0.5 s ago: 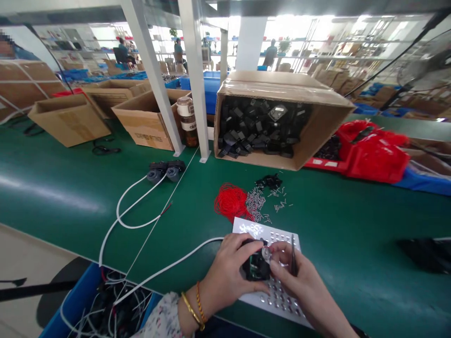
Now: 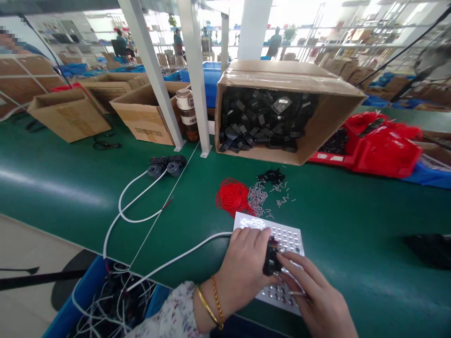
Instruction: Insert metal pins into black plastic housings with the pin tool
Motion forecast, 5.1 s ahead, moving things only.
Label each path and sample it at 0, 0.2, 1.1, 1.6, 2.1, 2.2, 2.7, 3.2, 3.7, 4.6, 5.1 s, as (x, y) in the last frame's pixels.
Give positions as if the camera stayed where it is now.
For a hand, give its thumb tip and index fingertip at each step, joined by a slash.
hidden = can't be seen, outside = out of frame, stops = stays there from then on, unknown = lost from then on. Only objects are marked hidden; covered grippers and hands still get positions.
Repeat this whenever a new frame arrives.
black plastic housing with white cable: (271, 256) (276, 262) (258, 248) (257, 249) (259, 249) (258, 249) (264, 254) (266, 258) (263, 266) (256, 254) (255, 253)
thin black pin tool: (296, 293) (300, 302) (293, 268) (326, 183) (281, 158) (285, 157) (293, 256) (286, 261) (293, 209) (246, 180) (334, 197)
left hand: (291, 280)/(273, 233) (285, 273)/(276, 235) (263, 268)/(255, 233) (267, 275)/(257, 236) (261, 270)/(251, 232) (262, 272)/(247, 228) (271, 278)/(264, 230) (274, 284)/(268, 232) (279, 299)/(264, 238) (265, 282)/(248, 227) (262, 276)/(246, 227)
right hand: (292, 277)/(278, 260) (289, 295)/(283, 283) (266, 257)/(271, 234) (308, 186)/(302, 185) (276, 161)/(279, 163) (281, 162)/(282, 164) (282, 256)/(277, 255) (278, 258)/(272, 260) (272, 212)/(275, 218) (246, 186)/(248, 187) (318, 205)/(321, 209)

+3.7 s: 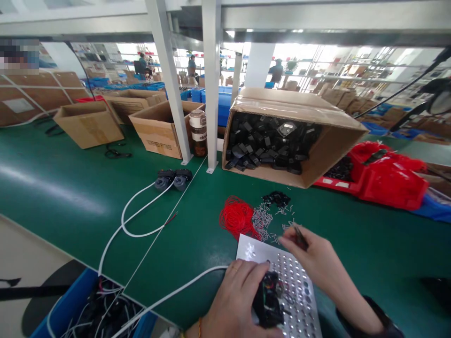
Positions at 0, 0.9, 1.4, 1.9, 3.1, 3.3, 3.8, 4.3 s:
black plastic housing with white cable: (269, 300) (260, 285) (259, 283) (263, 279) (266, 277) (267, 279) (267, 278) (265, 275)
thin black pin tool: (300, 236) (250, 200) (341, 227) (351, 246) (284, 282) (289, 274) (299, 265) (275, 241)
thin red rubber ring: hidden hidden (320, 250) hidden (260, 269) (260, 270) (269, 263) (260, 260)
left hand: outside/(270, 266) (270, 320)/(252, 251) (267, 311)/(250, 252) (269, 305)/(258, 254) (288, 311)/(272, 260) (288, 316)/(271, 260) (286, 313)/(271, 262) (273, 309)/(253, 243)
right hand: (278, 238)/(280, 244) (250, 206)/(252, 207) (326, 233)/(328, 238) (341, 251)/(346, 252) (278, 279)/(276, 285) (283, 269)/(283, 279) (285, 263)/(291, 274) (272, 253)/(276, 257)

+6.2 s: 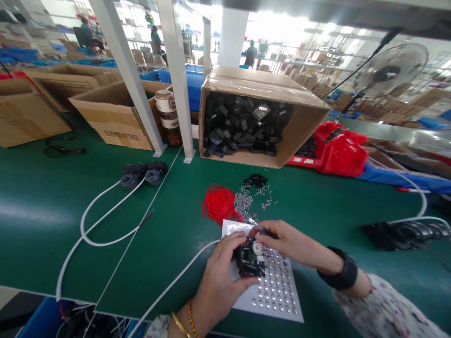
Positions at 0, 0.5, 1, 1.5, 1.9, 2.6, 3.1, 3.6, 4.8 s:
black plastic housing with white cable: (250, 257) (250, 260) (247, 249) (246, 250) (245, 248) (265, 282) (264, 281) (246, 258) (244, 255)
thin black pin tool: (262, 228) (267, 246) (271, 248) (271, 253) (276, 256) (299, 252) (298, 250) (303, 253) (296, 264)
left hand: (255, 281)/(246, 241) (242, 238)/(246, 243) (236, 256)/(237, 224) (239, 266)/(235, 224) (258, 272)/(236, 229) (284, 320)/(263, 242) (284, 316)/(261, 241) (259, 285)/(244, 241) (256, 282)/(241, 237)
right hand: (252, 237)/(255, 245) (260, 248)/(252, 254) (261, 252)/(250, 242) (260, 264)/(250, 252) (263, 260)/(253, 246) (277, 237)/(273, 241) (278, 239)/(274, 246) (281, 243)/(281, 245) (276, 259)/(273, 259)

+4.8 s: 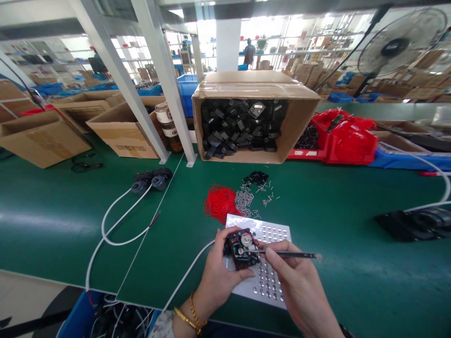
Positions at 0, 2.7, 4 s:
left hand: (254, 274)/(238, 232) (257, 283)/(238, 240) unknown

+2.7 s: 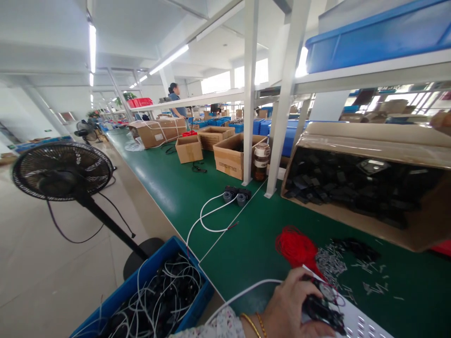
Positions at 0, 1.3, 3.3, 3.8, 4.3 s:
black plastic cover: hidden hidden (300, 180) outside outside

